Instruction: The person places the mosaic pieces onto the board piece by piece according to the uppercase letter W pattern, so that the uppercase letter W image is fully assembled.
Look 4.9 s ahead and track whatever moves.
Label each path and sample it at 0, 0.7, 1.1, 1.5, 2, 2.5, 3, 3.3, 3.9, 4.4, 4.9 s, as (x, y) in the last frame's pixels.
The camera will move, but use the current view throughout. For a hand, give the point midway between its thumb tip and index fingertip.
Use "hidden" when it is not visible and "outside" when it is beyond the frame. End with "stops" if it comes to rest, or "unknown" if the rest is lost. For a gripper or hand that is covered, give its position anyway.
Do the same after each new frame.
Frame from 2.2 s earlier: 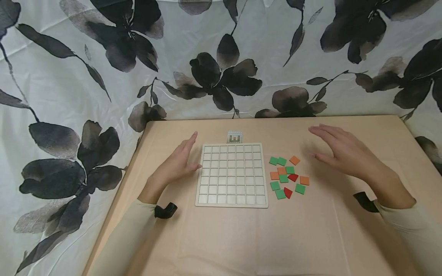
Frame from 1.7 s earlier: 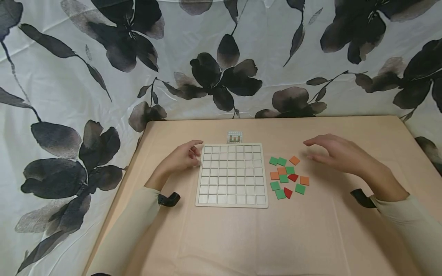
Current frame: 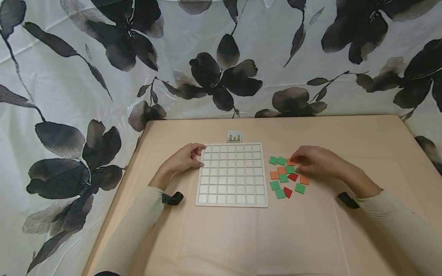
green square tile: (290, 169) (288, 171) (288, 170) (289, 168) (288, 170) (290, 168) (290, 168) (290, 168) (292, 166) (291, 165) (286, 161)

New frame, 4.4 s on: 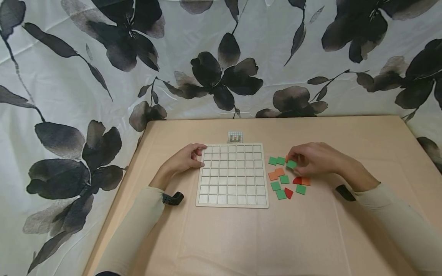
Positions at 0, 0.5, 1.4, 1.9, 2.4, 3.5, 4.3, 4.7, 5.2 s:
green square tile: (291, 165) (287, 161) (274, 160) (268, 158) (262, 159) (250, 160) stops
right hand: (292, 168) (288, 164) (275, 162) (268, 161) (261, 162) (250, 161) (248, 160) (248, 160) (252, 155)

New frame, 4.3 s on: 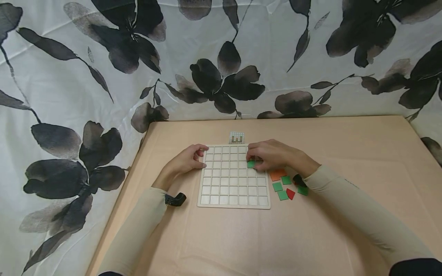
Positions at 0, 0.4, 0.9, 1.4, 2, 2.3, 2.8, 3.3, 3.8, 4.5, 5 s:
right hand: (250, 165) (250, 164) (254, 160) (273, 160) (287, 159) (292, 159) (294, 160) (295, 159) (295, 162) (297, 160) (297, 155)

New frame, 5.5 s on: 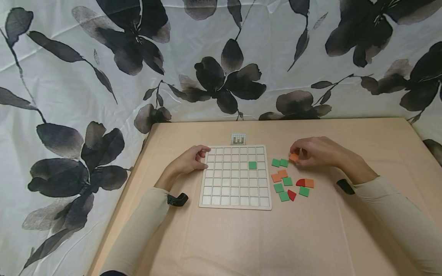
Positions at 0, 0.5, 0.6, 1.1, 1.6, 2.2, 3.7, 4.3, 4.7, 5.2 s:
orange square tile: (294, 157) (290, 157) (289, 157) (281, 158) (276, 161) (269, 162) (255, 173) stops
right hand: (295, 160) (290, 159) (289, 159) (282, 160) (276, 164) (268, 165) (253, 175) (254, 175) (252, 175) (259, 169)

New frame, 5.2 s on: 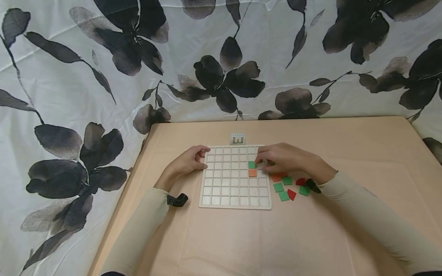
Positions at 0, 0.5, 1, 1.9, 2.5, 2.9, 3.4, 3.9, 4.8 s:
green square tile: (283, 162) (283, 162) (283, 162) (283, 162) (285, 162) (286, 161) (283, 160) (278, 161) (267, 168)
right hand: (258, 169) (275, 164) (283, 164) (284, 165) (285, 164) (286, 164) (283, 162) (278, 164) (267, 170)

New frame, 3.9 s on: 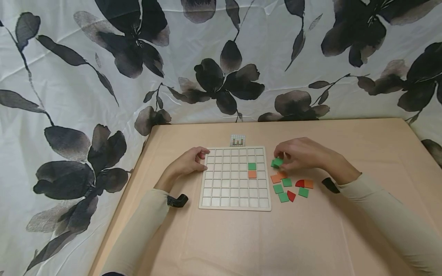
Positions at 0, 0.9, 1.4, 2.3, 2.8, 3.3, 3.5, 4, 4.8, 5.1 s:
green square tile: (278, 163) (267, 169) (261, 174) (256, 180) (254, 183) stops
right hand: (278, 165) (267, 171) (261, 175) (255, 180) (254, 183) (253, 183) (253, 183) (253, 182) (269, 181) (276, 184)

